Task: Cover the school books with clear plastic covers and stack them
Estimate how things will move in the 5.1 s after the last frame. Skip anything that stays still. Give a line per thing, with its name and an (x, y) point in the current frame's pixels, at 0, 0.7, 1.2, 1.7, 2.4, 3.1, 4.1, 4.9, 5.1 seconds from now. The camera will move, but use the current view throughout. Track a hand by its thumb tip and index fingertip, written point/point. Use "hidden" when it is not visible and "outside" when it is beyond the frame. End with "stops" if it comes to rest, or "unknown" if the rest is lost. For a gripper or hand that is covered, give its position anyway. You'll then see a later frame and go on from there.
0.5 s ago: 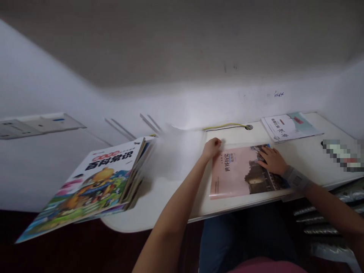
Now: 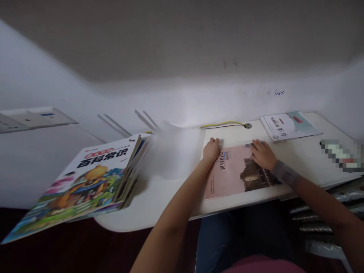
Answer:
left hand: (216, 147)/(219, 143) (244, 154)/(238, 147) (238, 160)/(236, 148) (223, 156)/(218, 149) (216, 149)/(213, 141) (212, 149)/(210, 146) (211, 149)/(210, 151) (238, 154)/(233, 145) (236, 154)/(233, 146)
right hand: (249, 157)/(247, 148) (247, 154)/(246, 145) (227, 155)/(224, 151) (249, 152)/(246, 145) (248, 151)/(246, 144) (258, 137)/(256, 134) (258, 137)/(261, 141) (245, 147)/(243, 141) (244, 155)/(241, 147)

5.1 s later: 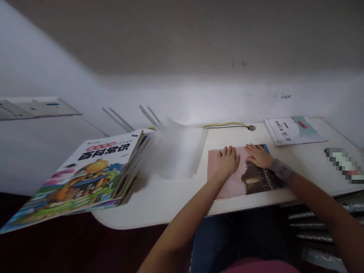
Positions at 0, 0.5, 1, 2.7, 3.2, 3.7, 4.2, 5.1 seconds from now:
pink history book in clear cover: (244, 171) (244, 171) (243, 170) hidden (292, 131) stops
clear plastic book cover sheet: hidden hidden hidden hidden hidden (174, 152) (173, 153) (206, 129)
left hand: (238, 156)/(235, 148) (224, 148)/(219, 150) (214, 153)/(212, 159) unknown
right hand: (246, 158)/(244, 149) (256, 155)/(255, 146) (256, 155)/(254, 146) (267, 162)/(264, 155) (269, 162)/(265, 156) (266, 167)/(262, 162) (256, 174)/(253, 167) (286, 154)/(282, 145)

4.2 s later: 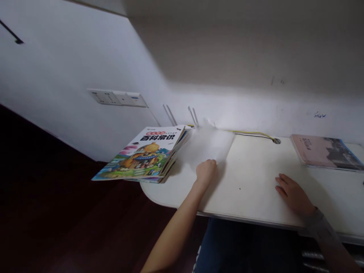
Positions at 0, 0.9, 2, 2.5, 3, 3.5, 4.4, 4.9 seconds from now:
children's encyclopedia with cartoon house cover: (143, 152) (143, 152) (143, 152) (138, 156) (180, 120) (246, 174) (228, 170) (228, 171)
clear plastic book cover sheet: (206, 149) (244, 132) (245, 174) stops
left hand: (216, 166)/(215, 169) (205, 160)/(203, 142) (177, 159)/(176, 150) (159, 157)/(158, 156) (158, 146)/(154, 132) (227, 174)/(228, 170) (204, 174)/(206, 169) (208, 177)/(204, 170)
right hand: (278, 187)/(275, 180) (318, 174)/(314, 163) (289, 203)/(286, 189) (278, 203)/(277, 190) (274, 202)/(274, 187) (278, 200)/(274, 188) (276, 201)/(272, 187) (244, 213)/(244, 194)

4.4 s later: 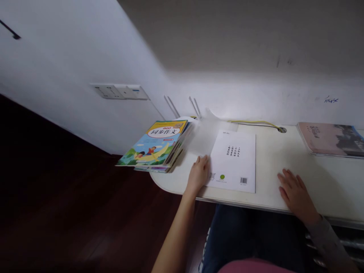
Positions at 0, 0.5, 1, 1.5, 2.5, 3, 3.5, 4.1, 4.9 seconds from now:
children's encyclopedia with cartoon house cover: (232, 160) (232, 160) (234, 157) (241, 159) (246, 161) (248, 162) (248, 163) (249, 162) (247, 164)
clear plastic book cover sheet: (247, 163) (247, 163) (247, 163) (247, 163) (247, 163) (247, 163) (247, 163) (272, 159) (265, 161)
left hand: (208, 164)/(210, 158) (212, 167)/(208, 160) (253, 181)/(266, 167) (275, 188)/(282, 176) (285, 189)/(290, 179) (291, 190)/(294, 181) (292, 190)/(294, 182) (271, 182)/(269, 166) unknown
right hand: (280, 188)/(276, 176) (249, 199)/(248, 182) (272, 190)/(274, 175) (283, 196)/(284, 180) (295, 195)/(296, 178) (293, 194)/(295, 177) (292, 196)/(292, 179) (297, 190)/(299, 176) (297, 189)/(299, 173)

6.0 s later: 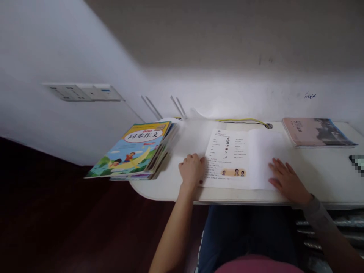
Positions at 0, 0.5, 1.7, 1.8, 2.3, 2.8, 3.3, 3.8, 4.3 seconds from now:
children's encyclopedia with cartoon house cover: (243, 159) (236, 162) (239, 161) (239, 161) (240, 160) (242, 160) (271, 149) (272, 160) (271, 162)
clear plastic book cover sheet: (247, 161) (247, 161) (247, 161) (247, 161) (247, 161) (245, 162) (243, 137) (226, 157) (222, 161)
left hand: (202, 158)/(197, 157) (201, 159)/(200, 151) (205, 164)/(198, 155) (205, 164)/(198, 156) (208, 165)/(206, 162) (206, 161)/(207, 162) (281, 145)/(279, 143) (198, 162)/(197, 159) (256, 180)/(248, 166)
right hand: (272, 179)/(269, 166) (255, 179)/(257, 165) (260, 179)/(262, 165) (261, 179)/(262, 165) (252, 180)/(252, 167) (243, 187)/(243, 173) (295, 152)/(270, 142) (297, 174)/(289, 160) (296, 169)/(295, 162)

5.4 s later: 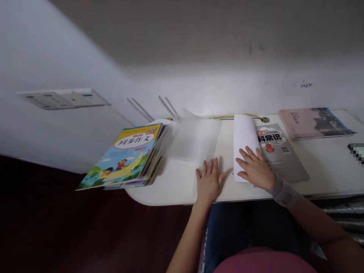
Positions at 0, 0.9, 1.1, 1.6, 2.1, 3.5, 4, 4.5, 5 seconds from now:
children's encyclopedia with cartoon house cover: (268, 150) (260, 155) (262, 154) (262, 156) (263, 156) (256, 157) (256, 158) (253, 158) (252, 158)
clear plastic book cover sheet: (217, 158) (205, 160) (206, 160) (206, 159) (207, 160) (203, 165) stops
left hand: (223, 172)/(216, 159) (225, 175)/(218, 164) (226, 175)/(217, 164) (227, 174)/(218, 162) (227, 174)/(217, 163) (269, 191)/(265, 169) (263, 192)/(261, 171) (257, 193)/(255, 173) (258, 193)/(254, 172)
right hand: (239, 173)/(236, 161) (230, 129)/(235, 113) (233, 130)/(235, 120) (230, 134)/(233, 128) (230, 137)/(233, 131) (239, 142)/(240, 131) (237, 146)/(238, 134) (237, 144)/(239, 131) (236, 150)/(237, 135)

